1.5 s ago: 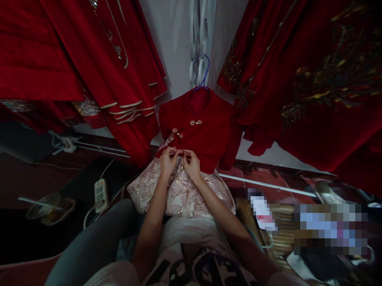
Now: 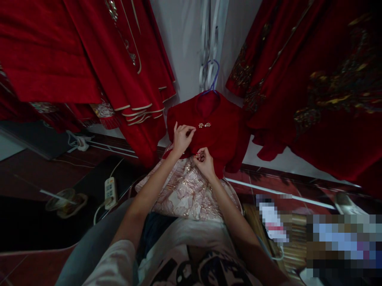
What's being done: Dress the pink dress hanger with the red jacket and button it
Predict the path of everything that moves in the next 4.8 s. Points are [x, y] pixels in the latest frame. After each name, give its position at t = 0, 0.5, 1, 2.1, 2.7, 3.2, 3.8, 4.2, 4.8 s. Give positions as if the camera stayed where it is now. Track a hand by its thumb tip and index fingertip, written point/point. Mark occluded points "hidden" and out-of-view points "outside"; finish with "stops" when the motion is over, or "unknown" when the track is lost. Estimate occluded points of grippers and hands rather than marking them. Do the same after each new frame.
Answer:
red jacket with floral clasps: [208, 134] [214, 132] [215, 133] [209, 110] [190, 130] [173, 148] stops
pink brocade dress: [187, 191] [187, 191] [187, 191] [187, 191] [196, 171] [196, 172] [197, 173] [196, 178] [200, 179]
purple wire hanger: [211, 87] [211, 87] [211, 87] [211, 87] [213, 94] stops
left hand: [195, 131]/[196, 130] [207, 127]/[207, 124] [204, 125]/[208, 126] [171, 109]/[171, 101] unknown
right hand: [195, 158]/[198, 154] [203, 155]/[208, 157] [200, 157]/[207, 160] [246, 104]/[245, 109] [257, 101]/[254, 107] [252, 113]/[251, 112] [260, 109]/[259, 107] unknown

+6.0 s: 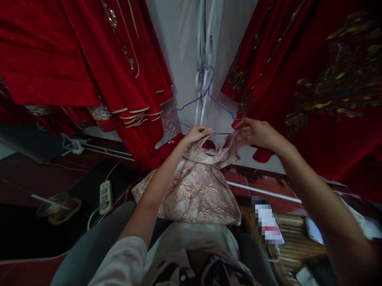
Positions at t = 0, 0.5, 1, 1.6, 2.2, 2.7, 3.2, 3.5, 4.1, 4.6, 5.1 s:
red jacket with floral clasps: [168, 149] [168, 149] [168, 149] [168, 149] [168, 149] [168, 149] [168, 149] [168, 149] [160, 147] [161, 139] [190, 113]
purple wire hanger: [206, 102] [206, 102] [206, 102] [209, 100] [209, 101] [208, 99] [209, 98] [209, 97] [206, 98] [207, 98] [208, 94]
left hand: [213, 131]/[211, 133] [214, 132]/[212, 133] [216, 133]/[214, 133] [221, 136]/[219, 136] [198, 123]/[199, 125] [160, 124]/[164, 126] [176, 112]/[177, 112] [168, 127]/[170, 125] [166, 139]/[167, 138] [169, 124]/[167, 124] [188, 102]/[185, 103]
right hand: [243, 134]/[237, 130] [261, 126]/[256, 113] [257, 124]/[253, 110] [236, 111]/[234, 107] [232, 116]/[234, 109] [233, 116]/[236, 108] [233, 116]/[236, 109] [233, 115]/[236, 110] [236, 112]/[236, 108] stops

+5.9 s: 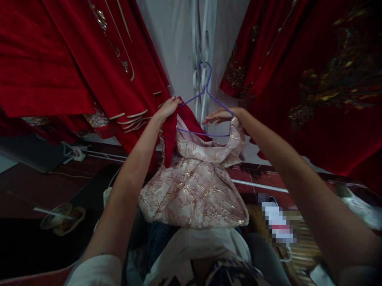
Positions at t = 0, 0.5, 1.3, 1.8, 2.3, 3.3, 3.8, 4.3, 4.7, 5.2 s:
red jacket with floral clasps: [186, 119] [185, 127] [196, 130] [202, 129] [215, 127] [216, 121] [207, 124] [208, 121] [214, 118] [217, 129]
pink brocade dress: [197, 181] [197, 181] [197, 181] [197, 181] [197, 181] [197, 181] [198, 183] [202, 183] [197, 197] [197, 197]
purple wire hanger: [205, 98] [204, 102] [203, 101] [206, 103] [210, 105] [207, 99] [209, 95] stops
left hand: [181, 102]/[181, 105] [182, 100]/[183, 104] [186, 105]/[188, 109] unknown
right hand: [204, 120]/[203, 125] [204, 125]/[200, 129] [208, 128]/[214, 124] [213, 126]/[216, 123] [219, 103]/[227, 98] [253, 96]/[262, 101] [243, 127]/[246, 122] [229, 125]/[232, 124] [201, 131]/[204, 132] [211, 134]/[215, 124]

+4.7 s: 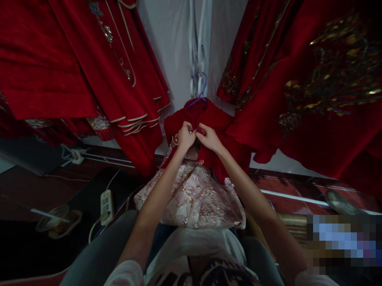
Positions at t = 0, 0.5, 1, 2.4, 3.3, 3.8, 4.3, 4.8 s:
red jacket with floral clasps: [204, 121] [206, 129] [206, 128] [206, 126] [205, 127] [204, 126] [204, 127] [204, 133]
left hand: [194, 130]/[192, 128] [199, 134]/[200, 128] [199, 135]/[198, 134] [201, 135]/[199, 135] [204, 135]/[200, 137] [202, 137]/[200, 138] [200, 138]/[200, 139] [199, 146]/[199, 136]
right hand: [198, 134]/[201, 135] [207, 137]/[211, 128] [202, 135]/[205, 131] [206, 133]/[205, 128] [205, 135]/[204, 129] [202, 136]/[203, 130] [202, 136]/[203, 131] [203, 137]/[208, 132]

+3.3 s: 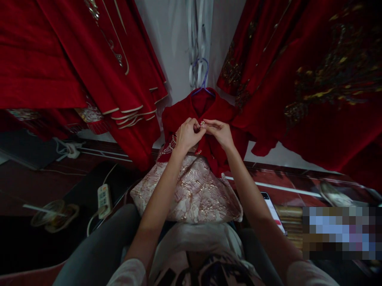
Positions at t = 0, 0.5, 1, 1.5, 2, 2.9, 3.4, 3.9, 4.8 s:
red jacket with floral clasps: [204, 119] [203, 118] [203, 119] [203, 126] [202, 129] stops
left hand: [203, 127]/[199, 130] [201, 130]/[199, 131] [198, 131]/[199, 132] [198, 140]/[198, 129] [198, 154]/[192, 140] [194, 157]/[197, 150] [180, 144]/[180, 138] [183, 139]/[181, 134] [179, 143]/[179, 139]
right hand: [204, 128]/[203, 122] [201, 129]/[202, 123] [201, 129]/[202, 123] [202, 130]/[207, 125] [203, 152]/[206, 148] [184, 144]/[186, 138] [187, 142]/[191, 138] [185, 138]/[188, 135] [186, 139]/[185, 137]

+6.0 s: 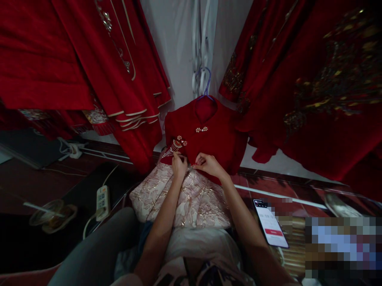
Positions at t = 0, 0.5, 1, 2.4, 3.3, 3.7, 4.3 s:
left hand: [184, 157]/[181, 154] [175, 153]/[175, 154] [177, 155]/[176, 153] [170, 156]/[170, 152] [180, 157]/[178, 156] [180, 157]/[177, 157] [185, 153]/[185, 155]
right hand: [194, 168]/[197, 164] [186, 156]/[188, 153] [181, 153]/[181, 152] [191, 157]/[190, 154] [184, 163]/[184, 154] [184, 164]/[183, 155] [189, 163]/[193, 159]

